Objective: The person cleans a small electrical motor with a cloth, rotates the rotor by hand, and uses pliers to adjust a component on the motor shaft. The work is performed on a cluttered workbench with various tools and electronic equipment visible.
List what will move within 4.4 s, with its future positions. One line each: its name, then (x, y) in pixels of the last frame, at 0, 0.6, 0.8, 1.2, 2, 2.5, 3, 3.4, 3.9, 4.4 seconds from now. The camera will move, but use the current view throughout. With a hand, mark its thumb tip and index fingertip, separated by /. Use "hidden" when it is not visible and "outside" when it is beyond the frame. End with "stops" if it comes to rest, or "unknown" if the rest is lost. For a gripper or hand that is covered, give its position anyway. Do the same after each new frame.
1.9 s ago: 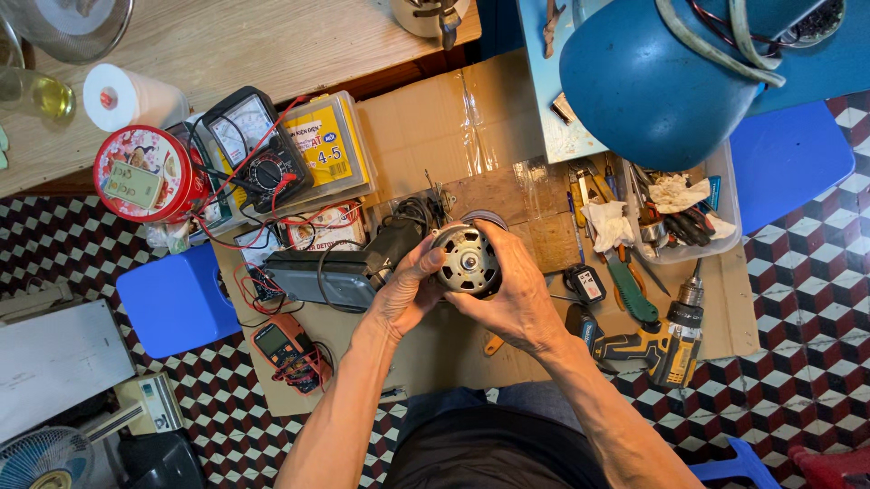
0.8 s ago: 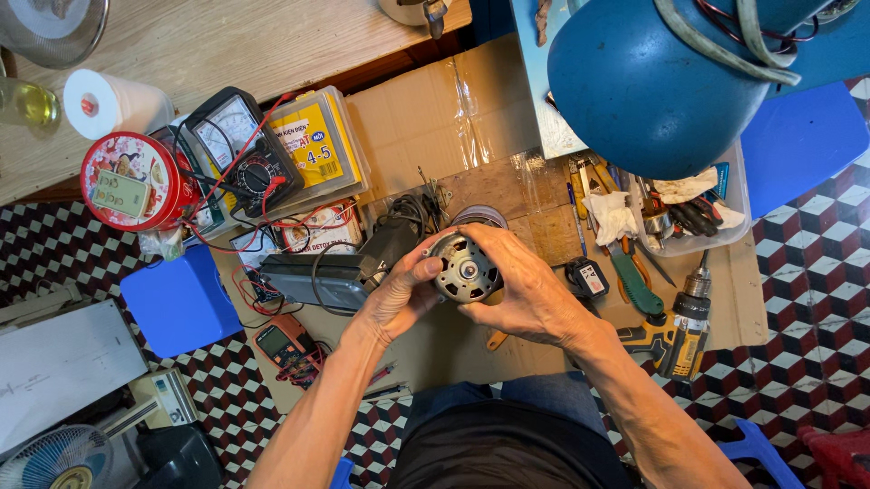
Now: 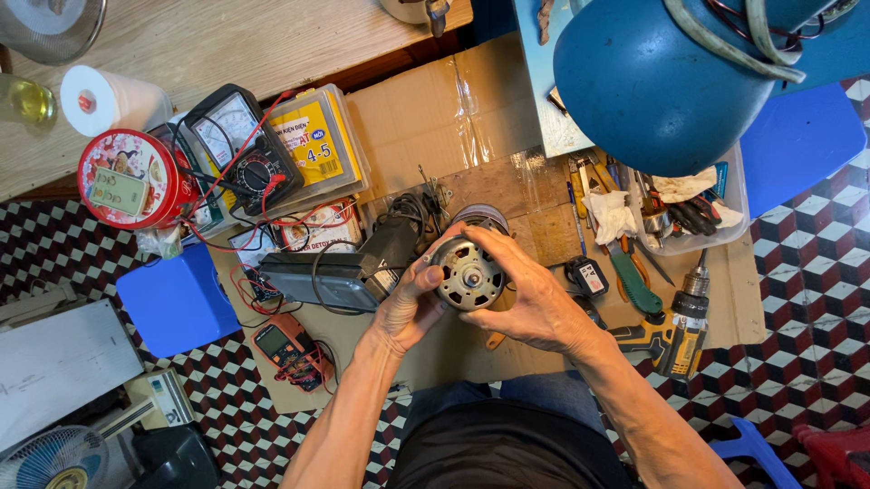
small round metal electric motor: (469, 274) (469, 273) (468, 273) (471, 272) (486, 265) (496, 266) (496, 267) (502, 263) (504, 259) (496, 261)
left hand: (434, 274)/(460, 233) (436, 269)/(461, 232) (438, 267)/(457, 229) (439, 267)/(460, 228) (479, 272)/(469, 220) (495, 274)/(480, 223) (497, 274)/(480, 225) (503, 266)/(486, 222) (512, 268)/(486, 219) (498, 263)/(483, 224)
right hand: (469, 319)/(469, 227) (469, 321)/(471, 227) (466, 317)/(473, 227) (472, 316)/(475, 226) (512, 283)/(519, 265) (527, 278)/(537, 274) (521, 273)/(534, 277) (533, 270)/(536, 266) (539, 258)/(540, 261) (524, 251)/(536, 264)

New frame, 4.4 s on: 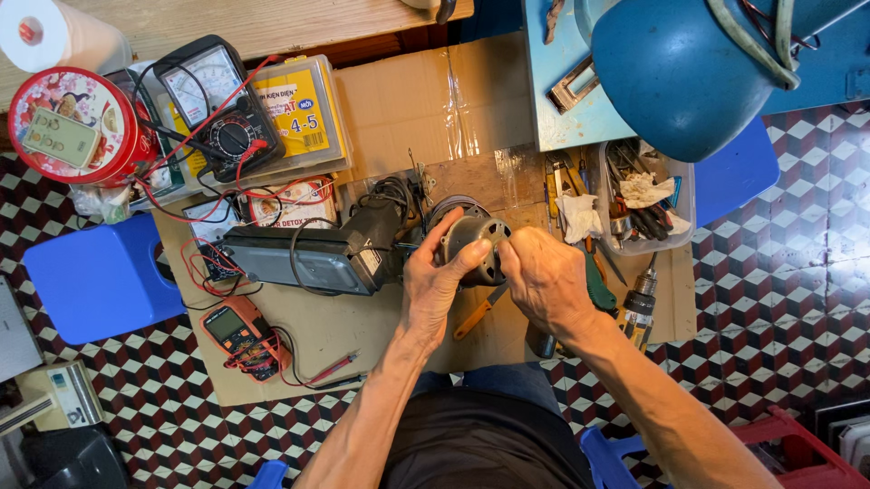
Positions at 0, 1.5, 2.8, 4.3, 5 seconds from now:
small round metal electric motor: (477, 250) (460, 254) (453, 265) stops
left hand: (482, 249)/(464, 214) (431, 248)/(448, 215) (414, 253)/(443, 231) stops
right hand: (504, 241)/(514, 255) (450, 298)/(474, 214) (453, 309)/(463, 222) (452, 307)/(468, 216) (454, 311)/(464, 225)

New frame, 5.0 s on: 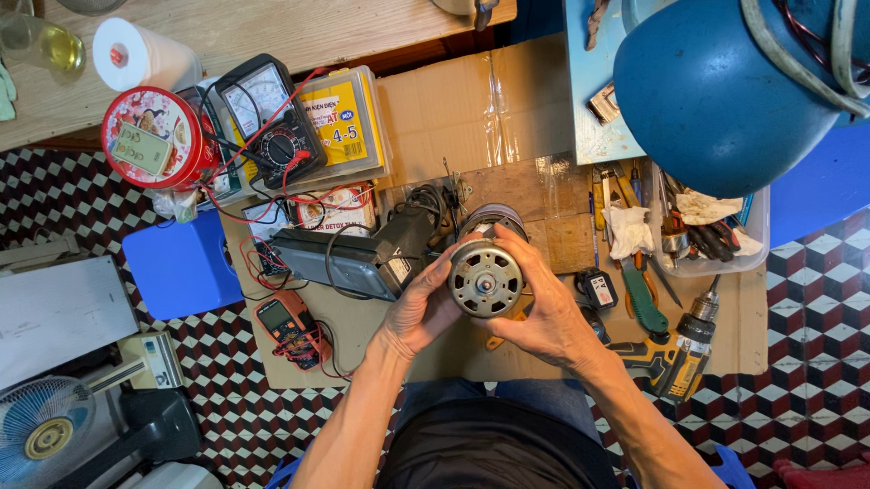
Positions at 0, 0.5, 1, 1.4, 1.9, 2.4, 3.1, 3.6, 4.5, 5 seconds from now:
small round metal electric motor: (485, 278) (481, 281) (484, 281) (480, 274) (486, 275) (489, 280) (465, 293) (468, 302) (478, 288) (480, 290)
left hand: (444, 263)/(476, 238) (462, 248)/(481, 242) (466, 257)/(482, 247) (457, 263)/(466, 244) (467, 270)/(469, 245) (459, 287)/(468, 256) (451, 264)/(488, 239) (460, 267)/(495, 250) (447, 278)/(467, 260) (458, 289)/(480, 250)
right hand: (482, 324)/(497, 237) (482, 324)/(492, 234) (492, 323)/(488, 234) (470, 330)/(504, 237) (466, 314)/(508, 235) (476, 327)/(504, 241) (449, 337)/(485, 247) (450, 343)/(487, 254) (458, 325)/(501, 249) (467, 325)/(496, 250)

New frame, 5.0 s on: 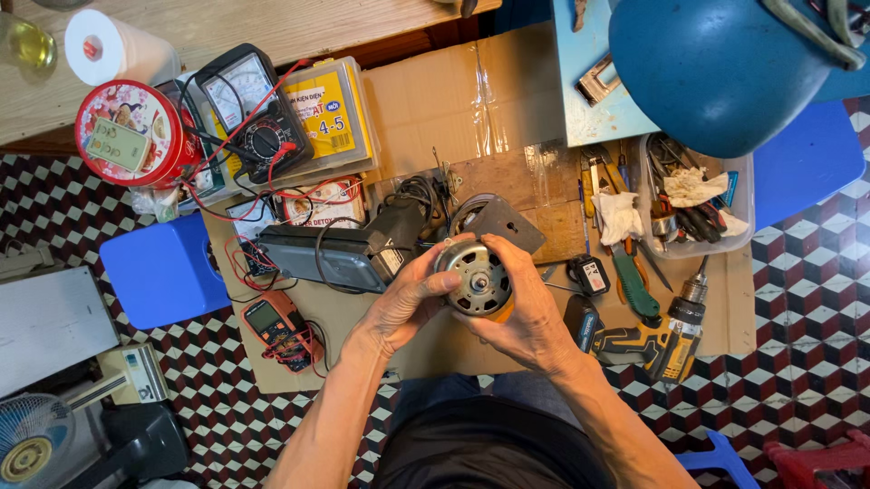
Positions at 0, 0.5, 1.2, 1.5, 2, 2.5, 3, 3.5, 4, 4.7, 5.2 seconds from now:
small round metal electric motor: (474, 278) (470, 281) (472, 291) (473, 280) (483, 279) (490, 274) (492, 268) (475, 264) stops
left hand: (453, 277)/(472, 240) (445, 274)/(475, 242) (449, 292)/(475, 247) (450, 284)/(473, 233) (475, 291)/(479, 230) (481, 287)/(485, 227) (488, 292)/(480, 232) (465, 267)/(465, 219) (482, 279)/(472, 220) (477, 275)/(469, 213) (461, 267)/(465, 221)
right hand: (463, 315)/(490, 237) (472, 320)/(475, 242) (463, 335)/(487, 255) (467, 326)/(490, 246) (501, 295)/(513, 286) (500, 287)/(522, 296) (519, 271)/(519, 275) (491, 282)/(505, 272) (505, 271)/(518, 275) (494, 277)/(512, 279) (563, 247)/(545, 278)

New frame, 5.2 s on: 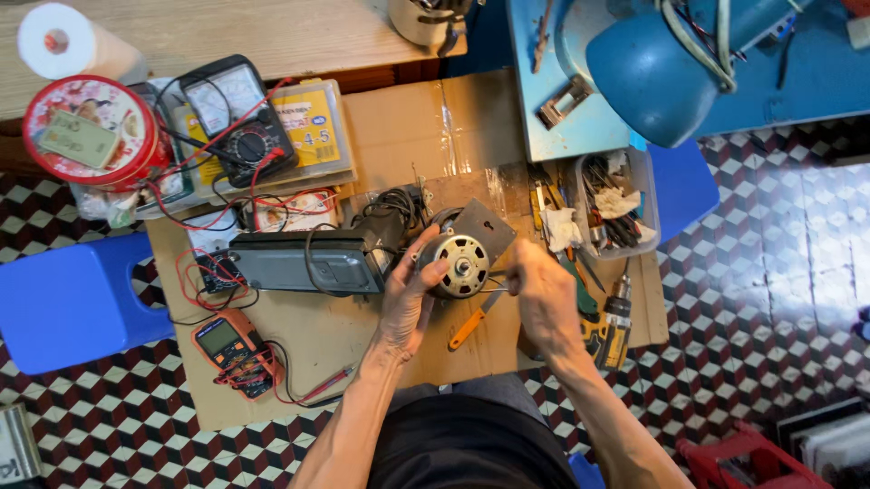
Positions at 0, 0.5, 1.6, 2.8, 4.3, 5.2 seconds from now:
small round metal electric motor: (457, 265) (445, 266) (405, 271) (392, 277) (436, 256) (393, 270)
white cleaning cloth: (561, 228) (561, 228) (561, 228) (467, 241) (477, 222) (472, 226)
left hand: (442, 266)/(437, 230) (426, 264)/(433, 232) (376, 267)/(392, 245) (360, 276)/(378, 246) (410, 247)/(425, 224) (362, 256)/(384, 240)
right hand: (528, 245)/(512, 276) (491, 265)/(492, 245) (520, 235)/(528, 223) (489, 245)/(506, 227) (452, 298)/(447, 274) (476, 243)/(494, 221)

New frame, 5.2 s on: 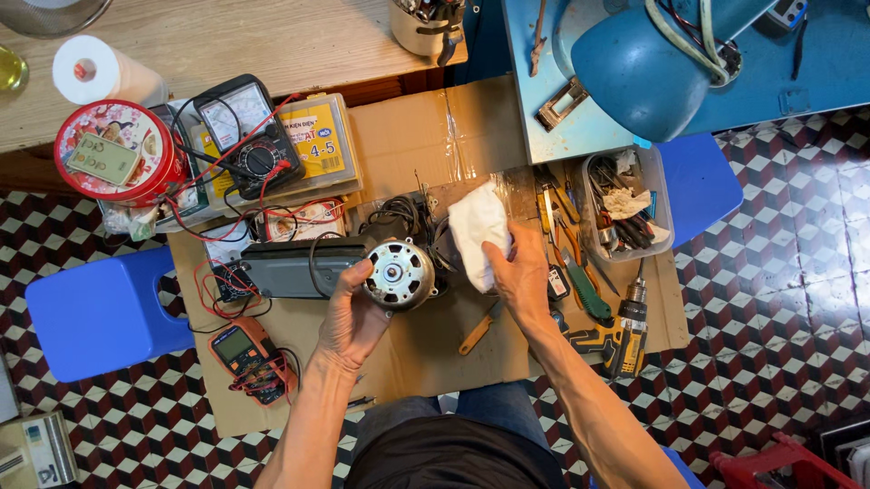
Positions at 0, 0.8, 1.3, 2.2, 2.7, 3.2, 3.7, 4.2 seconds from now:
small round metal electric motor: (398, 276) (375, 252) (453, 271) (471, 264) (505, 288) (493, 324) (503, 316) (507, 306)
white cleaning cloth: (478, 231) (450, 228) (451, 184) (466, 198) (498, 180) (487, 169) (484, 219) (466, 241)
left hand: (366, 263)/(389, 247) (338, 238)/(363, 230) (470, 261)/(489, 260) (482, 237)/(480, 247) (478, 173)/(467, 165) (501, 175)/(486, 162) (460, 254)/(457, 241) (462, 273)/(450, 272)
right hand: (483, 248)/(501, 225) (465, 257)/(458, 242) (459, 280)/(465, 223) (450, 298)/(501, 222) (492, 305)/(522, 261) (487, 340)/(516, 302) (493, 335)/(523, 297) (499, 319)/(530, 286)

